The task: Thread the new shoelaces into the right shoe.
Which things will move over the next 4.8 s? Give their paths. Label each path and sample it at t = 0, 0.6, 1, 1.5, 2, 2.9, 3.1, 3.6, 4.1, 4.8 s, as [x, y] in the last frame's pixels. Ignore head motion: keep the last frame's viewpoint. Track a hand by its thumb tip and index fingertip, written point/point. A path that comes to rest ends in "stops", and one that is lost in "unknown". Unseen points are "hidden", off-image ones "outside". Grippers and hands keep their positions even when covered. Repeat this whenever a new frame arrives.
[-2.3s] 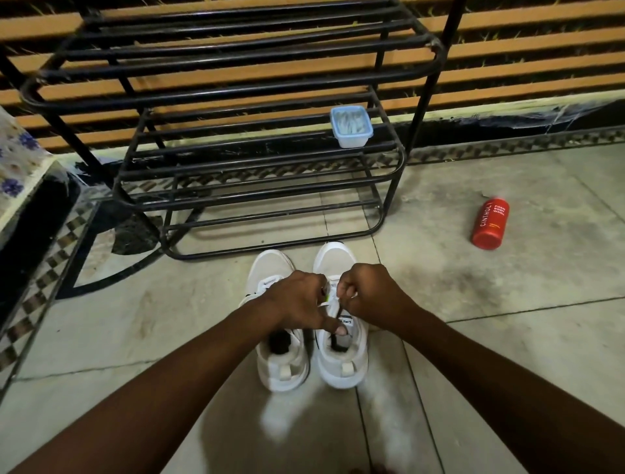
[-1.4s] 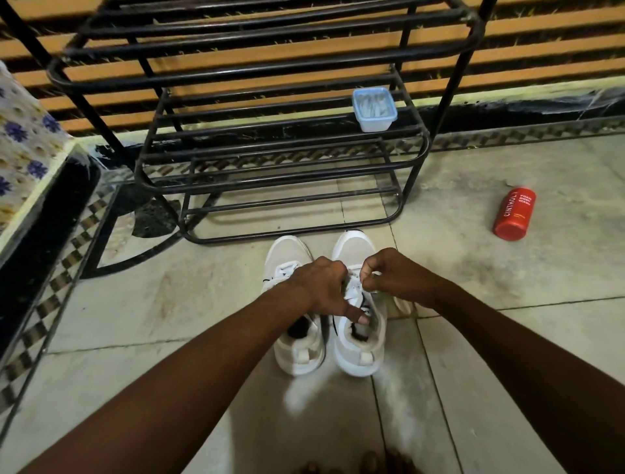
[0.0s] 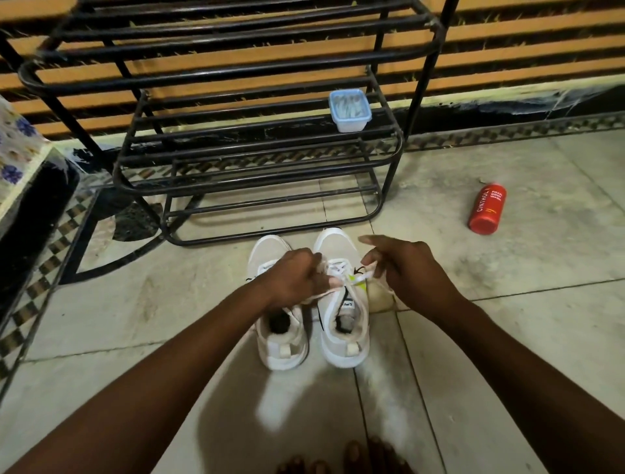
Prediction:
white shoelace: [344, 279] [346, 207] [358, 201] [355, 196] [356, 197] [360, 200] [360, 199] [351, 220] [343, 276] [351, 281]
left hand: [337, 282]/[315, 281] [327, 117]/[333, 113] [338, 79]/[345, 69] [345, 71]/[344, 71] [347, 73]/[358, 71] [353, 75]/[370, 74] [355, 75]/[368, 78] [306, 117]/[318, 117] [317, 303]/[318, 293] [346, 272]/[347, 275]
right hand: [388, 262]/[361, 241] [383, 107]/[383, 93] [379, 77]/[403, 32] [364, 75]/[419, 32] [367, 71]/[419, 35] [370, 69]/[421, 30] [370, 67]/[422, 28] [383, 120]/[417, 92] [365, 263]/[355, 256] [346, 286]/[351, 294]

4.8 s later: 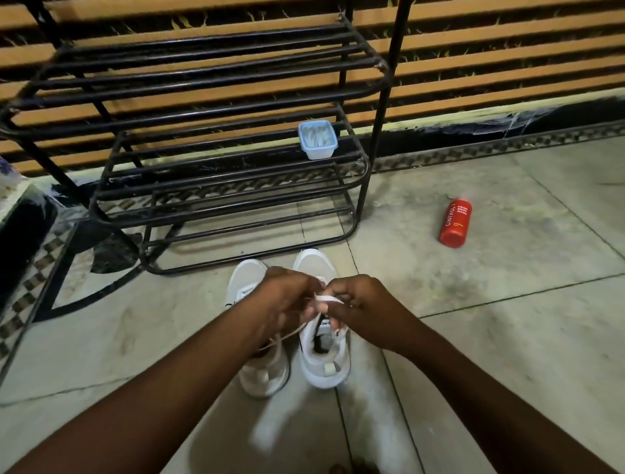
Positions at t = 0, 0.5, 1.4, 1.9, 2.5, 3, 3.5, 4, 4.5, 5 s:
white shoelace: [324, 301] [298, 296] [323, 294] [321, 290] [322, 291] [317, 288] [320, 294] [319, 300] [318, 304] [318, 306]
left hand: [320, 292]/[321, 296] [278, 279]/[280, 282] [324, 282]/[323, 292] [315, 290]/[306, 289] [314, 286]/[324, 284] [299, 268]/[308, 271] [319, 285]/[317, 281] [280, 287]/[277, 288] [267, 299]/[263, 296] [265, 302]/[264, 300]
right hand: [318, 306]/[322, 314] [320, 324]/[314, 324] [342, 263]/[333, 266] [325, 282]/[326, 278] [328, 281]/[332, 282] [332, 284]/[334, 287] [334, 288]/[338, 292] [359, 297]/[365, 305] [377, 313]/[379, 318] [376, 318]/[378, 323]

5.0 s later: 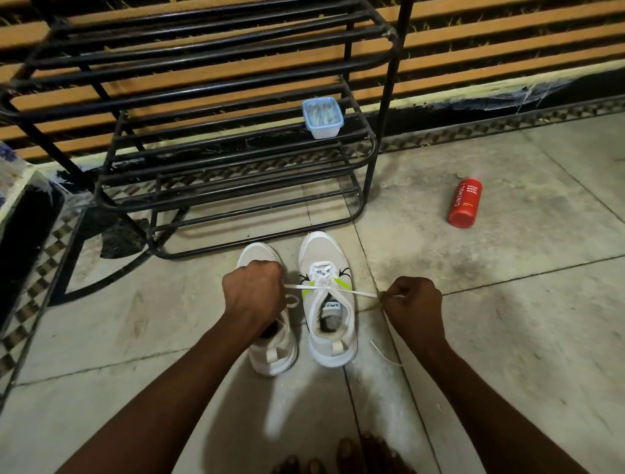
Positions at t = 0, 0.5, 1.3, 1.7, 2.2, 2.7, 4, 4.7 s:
white shoelace: [325, 287] [326, 286] [333, 269] [329, 271] [323, 270] [325, 279] [334, 265] [330, 266]
left hand: [273, 284]/[271, 282] [275, 278]/[273, 278] [322, 269]/[327, 260] [333, 280]/[332, 259] [323, 270]/[322, 268] [282, 271]/[297, 269] [336, 266]/[330, 269] [317, 262]/[326, 254]
right hand: [384, 298]/[386, 303] [382, 299]/[388, 306] [346, 263]/[340, 257] [338, 265]/[332, 262] [330, 269]/[328, 269] [373, 259]/[365, 258] [348, 258]/[333, 252] [338, 265]/[339, 259]

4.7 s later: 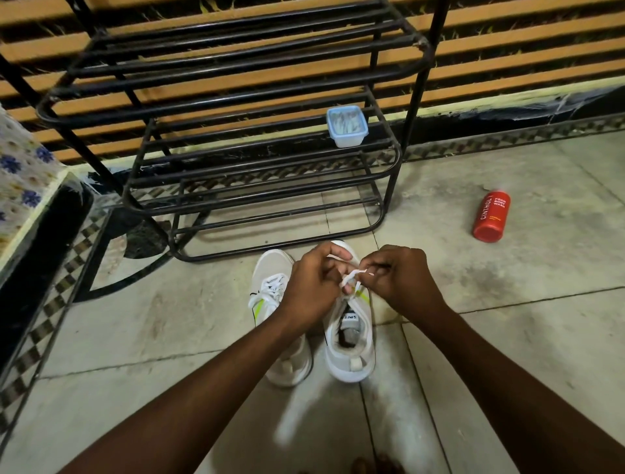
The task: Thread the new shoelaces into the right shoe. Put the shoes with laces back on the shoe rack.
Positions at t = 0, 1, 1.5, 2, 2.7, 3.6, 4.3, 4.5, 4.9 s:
white sneaker: [348, 313] [348, 313] [348, 313] [348, 313] [348, 313] [342, 310] [343, 307] [347, 293] [341, 188]
white sneaker: [278, 317] [278, 317] [278, 317] [278, 317] [278, 317] [274, 318] [282, 310] [267, 295] [213, 201]
white shoelace: [350, 278] [346, 293] [345, 296] [343, 296] [342, 297] [337, 291] [341, 263] [343, 227] [326, 72]
left hand: [337, 273]/[346, 265] [294, 287]/[304, 287] [276, 299]/[293, 285] [274, 286]/[290, 288] [272, 290]/[285, 290] [299, 351]/[292, 345] [267, 343]/[293, 327] [260, 331]/[274, 308] [161, 239]/[151, 202]
right hand: [358, 277]/[360, 270] [390, 297]/[393, 284] [410, 309]/[410, 303] [406, 319]/[407, 314] [405, 324]/[410, 322] [342, 363]/[347, 346] [353, 349]/[357, 332] [354, 339]/[354, 317] [337, 229]/[361, 183]

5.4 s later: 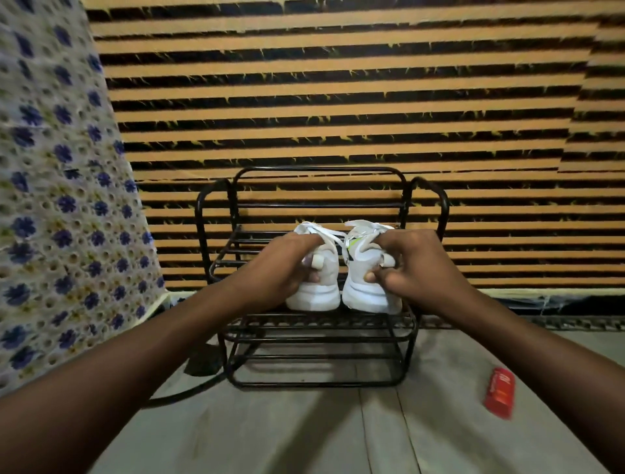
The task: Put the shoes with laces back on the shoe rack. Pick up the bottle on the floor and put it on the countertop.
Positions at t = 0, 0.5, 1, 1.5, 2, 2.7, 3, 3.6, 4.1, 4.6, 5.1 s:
white sneaker: [369, 267] [365, 253] [361, 244] [360, 243] [353, 233] stops
white sneaker: [314, 267] [313, 251] [315, 243] [317, 244] [311, 243] stops
white shoelace: [366, 227] [362, 225] [356, 217] [356, 218] [359, 223] [359, 223] [359, 223] [359, 223] [359, 223] [359, 223] hidden
red foam body wash bottle: [500, 392] [500, 392] [500, 392] [500, 392] [500, 392] [500, 392] [500, 392] [504, 377] [528, 235] outside outside
left hand: [316, 270]/[325, 257] [312, 250]/[323, 242] [314, 241]/[322, 231] [325, 238]/[323, 213] [402, 264]/[400, 253] [484, 354]/[484, 344] [505, 389]/[494, 383] [509, 385]/[501, 383] [546, 241]/[529, 236] outside outside
right hand: [364, 273]/[373, 264] [359, 254]/[365, 249] [355, 245]/[354, 234] [359, 237]/[363, 214] [440, 267]/[441, 258] [525, 360]/[517, 350] [522, 385]/[516, 377] [502, 358]/[507, 367] [525, 216]/[531, 215] outside outside

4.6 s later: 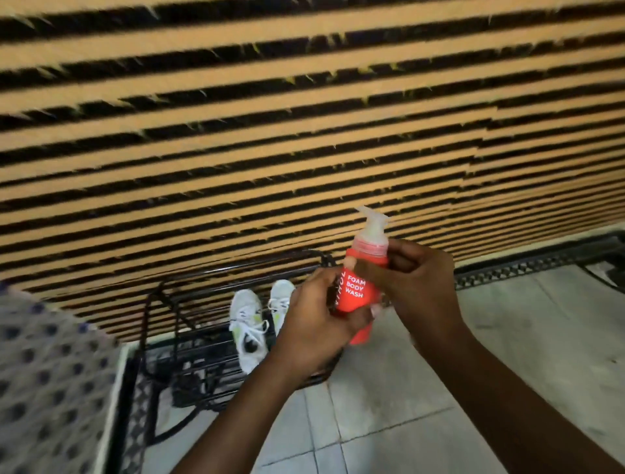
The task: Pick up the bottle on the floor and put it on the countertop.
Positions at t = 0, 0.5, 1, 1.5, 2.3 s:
red foam body wash bottle: [360, 283] [128, 256] outside hidden outside
left hand: [378, 308]/[361, 274] [136, 295]/[111, 237] outside unknown
right hand: [354, 268]/[365, 245] outside/[65, 154] unknown

